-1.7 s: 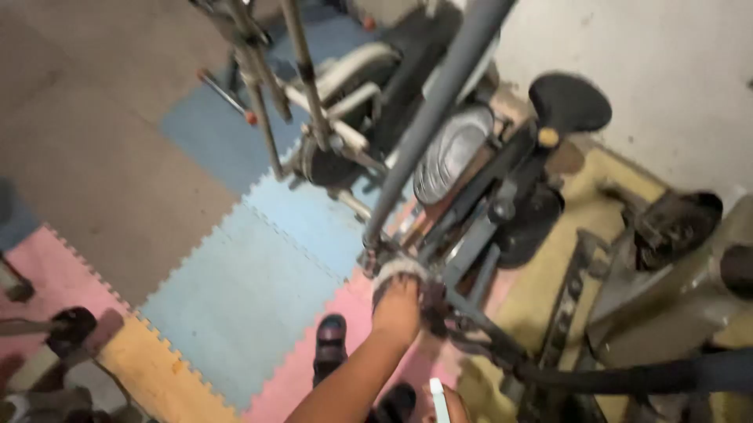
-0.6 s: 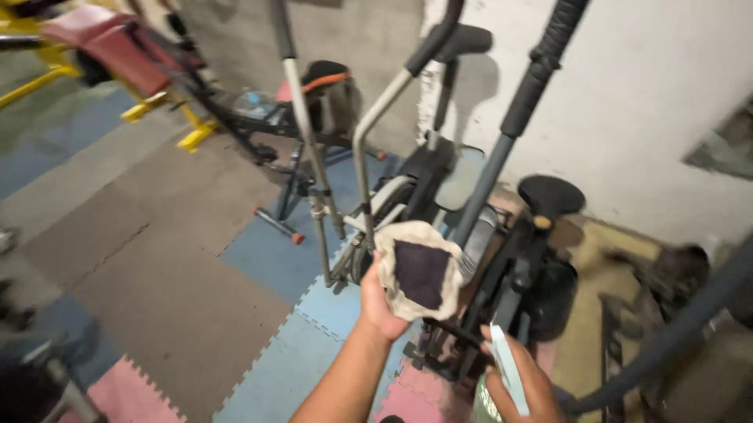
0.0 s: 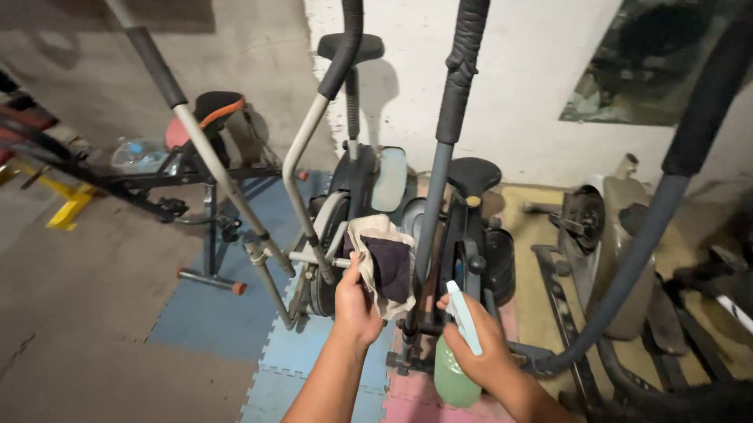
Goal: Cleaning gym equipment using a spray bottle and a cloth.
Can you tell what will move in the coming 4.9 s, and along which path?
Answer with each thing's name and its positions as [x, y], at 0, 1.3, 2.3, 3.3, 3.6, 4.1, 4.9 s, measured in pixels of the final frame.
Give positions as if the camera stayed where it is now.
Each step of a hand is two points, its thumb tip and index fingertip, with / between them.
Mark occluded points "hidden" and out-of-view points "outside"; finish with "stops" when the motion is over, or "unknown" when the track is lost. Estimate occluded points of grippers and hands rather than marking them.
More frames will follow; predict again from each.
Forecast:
beige and dark purple cloth: [385, 266] [460, 170] [418, 170] outside outside outside outside
green spray bottle: [458, 355] [495, 353] [513, 366] [594, 136] [566, 92] [563, 78] [573, 110]
left hand: [357, 253]/[385, 245] [464, 174]/[451, 163] [418, 176]/[397, 162] outside outside outside outside
right hand: [452, 330]/[446, 299] [494, 335]/[496, 293] [507, 355]/[505, 308] [582, 51]/outside [554, 7]/outside outside [569, 52]/outside

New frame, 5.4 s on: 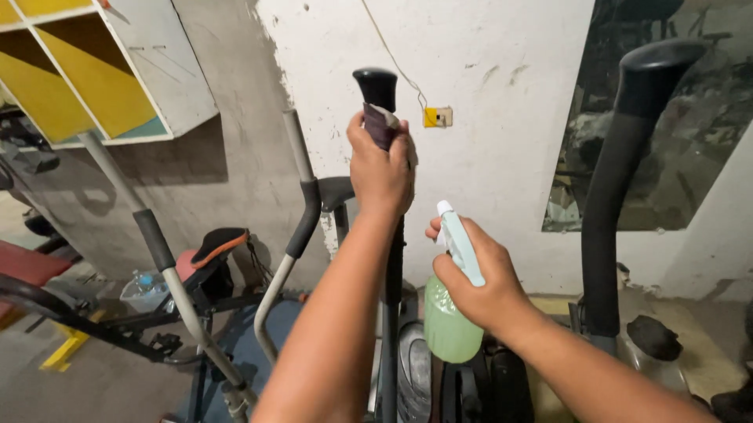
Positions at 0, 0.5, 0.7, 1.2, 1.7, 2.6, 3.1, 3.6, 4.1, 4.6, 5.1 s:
beige and dark purple cloth: [386, 129] [394, 135] [411, 137] [401, 142] [390, 161] [396, 200] [405, 275] [406, 354] [413, 338] [405, 420] [396, 334]
green spray bottle: [453, 300] [451, 300] [451, 306] [451, 305] [445, 312] [446, 332] [436, 385] outside outside outside [431, 421]
left hand: [401, 124]/[368, 118] [358, 103]/[367, 113] [411, 145]/[388, 129] [414, 143]/[397, 134] [412, 189]/[374, 169] [409, 216]/[394, 220] [381, 252]/[397, 251] [388, 353]/[391, 347] [386, 321]/[408, 325] [386, 389]/[405, 400] [372, 318]/[394, 326]
right hand: [445, 260]/[434, 227] [447, 262]/[438, 226] [444, 264]/[434, 235] [445, 271]/[435, 237] [436, 280]/[429, 249] [441, 305]/[435, 273] [428, 365]/[429, 329] [438, 414]/[433, 377] outside/[429, 386] outside/[428, 401] [424, 414]/[414, 374]

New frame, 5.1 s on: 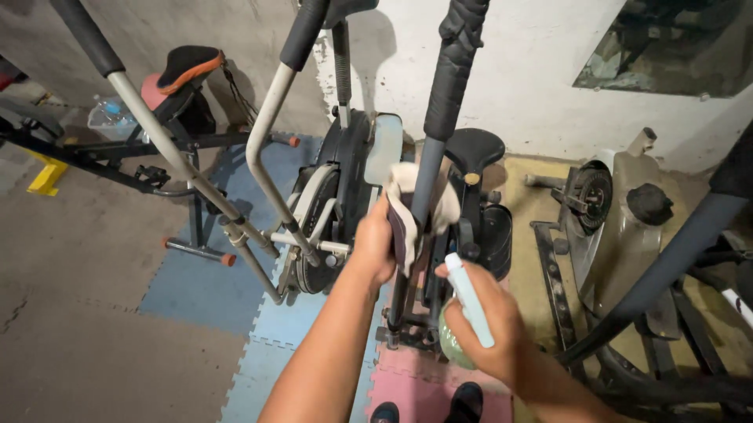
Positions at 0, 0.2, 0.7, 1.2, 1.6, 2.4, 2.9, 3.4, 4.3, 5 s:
beige and dark purple cloth: [414, 211] [399, 183] [394, 175] [431, 109] [398, 245] [364, 308] [406, 377] outside [563, 405] [411, 361]
green spray bottle: [464, 320] [460, 309] [453, 300] [463, 302] [448, 326] [434, 354] [497, 413] outside [639, 378] [550, 330]
left hand: [385, 191]/[411, 201] [375, 171]/[398, 167] [379, 170]/[398, 155] [449, 129]/[403, 104] [408, 251]/[385, 231] [376, 312]/[357, 298] [394, 363]/[394, 360] [522, 382]/[540, 391] [543, 416]/[537, 399] [400, 366]/[387, 343]
right hand: [453, 310]/[445, 267] [451, 297]/[445, 253] [445, 284]/[439, 238] [457, 289]/[453, 247] [443, 319]/[433, 282] [428, 350]/[415, 320] [491, 403]/[479, 367] outside/[603, 413] [639, 362]/[626, 329] [545, 311]/[529, 277]

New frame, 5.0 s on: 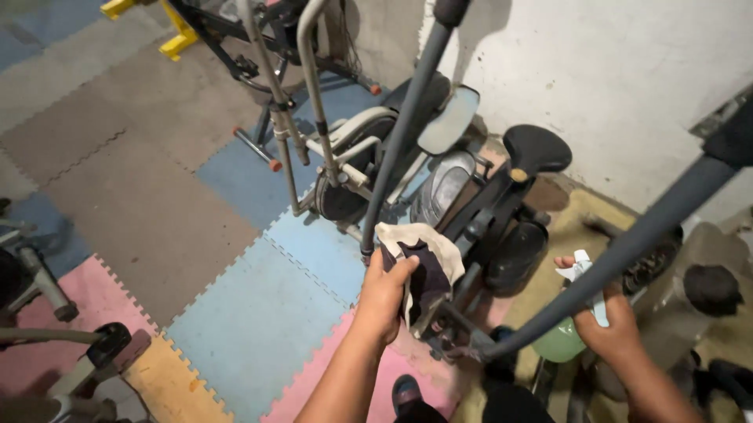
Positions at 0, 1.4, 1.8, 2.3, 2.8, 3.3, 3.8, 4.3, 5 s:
beige and dark purple cloth: [420, 268] [591, 131] [571, 112] [573, 126] [575, 139] [593, 139] [571, 149] [561, 131] [530, 93]
green spray bottle: [567, 320] [619, 181] [623, 178] [628, 173] [634, 169] [661, 159] [638, 162] [605, 153] [575, 111]
left hand: [409, 263]/[406, 246] [595, 118]/[574, 119] [586, 121]/[579, 123] [510, 152]/[510, 150] [581, 136]/[579, 154] [593, 124]/[600, 126] [567, 137]/[568, 149] [553, 126]/[552, 136] [412, 191]/[399, 200]
right hand: [572, 301]/[573, 261] [623, 169]/[624, 139] [614, 167]/[618, 136] [597, 167]/[601, 134] [631, 158]/[638, 126] [656, 152]/[661, 125] [629, 166]/[636, 141] [604, 159]/[587, 137] [574, 116]/[557, 106]

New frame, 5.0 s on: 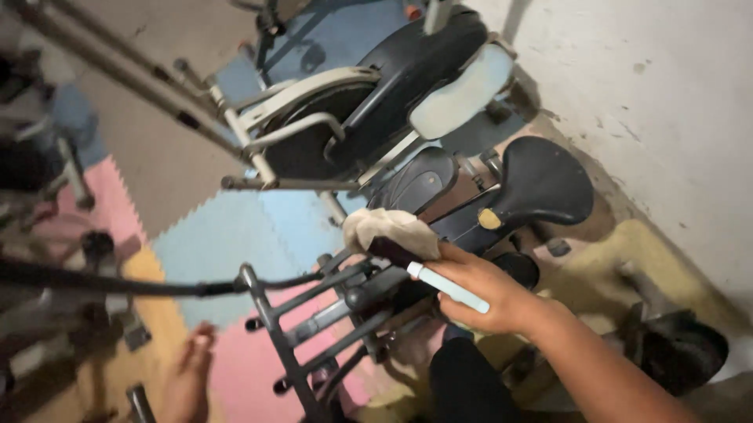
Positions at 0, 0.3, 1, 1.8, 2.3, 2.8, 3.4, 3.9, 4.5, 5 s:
beige and dark purple cloth: [391, 237] [351, 251] [140, 335] [95, 352] outside outside outside [359, 391] [350, 383] [348, 387]
green spray bottle: [451, 290] [421, 292] [269, 338] [242, 358] [235, 411] outside [407, 315] [454, 300] [449, 314] [416, 339]
left hand: [201, 339]/[211, 327] [184, 348]/[213, 322] [80, 360]/[131, 309] [99, 408]/[70, 383] outside outside outside [362, 403]/[353, 400] [352, 389]/[349, 387] [351, 394]/[349, 394]
right hand: [445, 299]/[423, 273] [417, 300]/[386, 279] [240, 352]/[197, 346] [203, 386]/[153, 386] [186, 415]/[123, 422] outside [382, 324]/[343, 326] [448, 308]/[414, 297] [441, 319]/[417, 307] [418, 347]/[397, 338]

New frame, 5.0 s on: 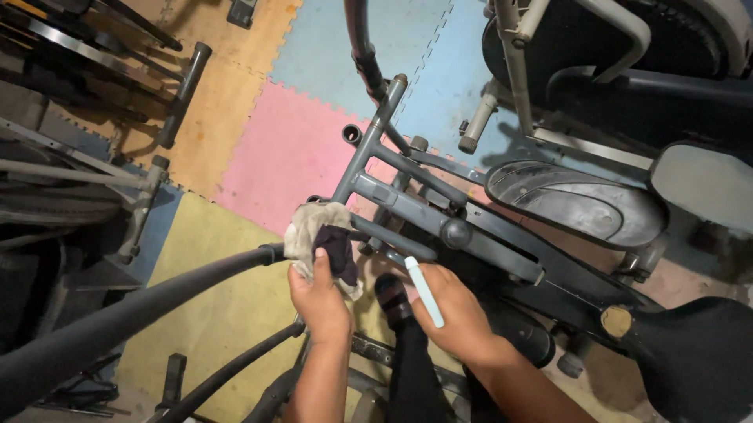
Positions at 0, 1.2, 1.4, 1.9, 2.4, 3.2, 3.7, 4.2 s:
beige and dark purple cloth: [324, 244] [418, 199] [395, 191] [434, 212] [462, 278] [527, 263] [513, 244] [486, 224]
green spray bottle: [427, 296] [467, 324] [476, 331] [506, 357] [564, 362] [579, 362] [572, 358] [543, 341]
left hand: [319, 254]/[316, 248] [440, 247]/[445, 213] [424, 217]/[419, 189] [449, 251]/[451, 218] [464, 319]/[479, 288] [518, 294]/[533, 275] [512, 272]/[527, 251] [475, 253]/[483, 237]
right hand: [420, 303]/[413, 270] [455, 329]/[449, 291] [465, 332]/[455, 296] [492, 360]/[493, 316] [552, 362]/[553, 322] [569, 360]/[572, 324] [564, 362]/[569, 326] [543, 345]/[535, 316]

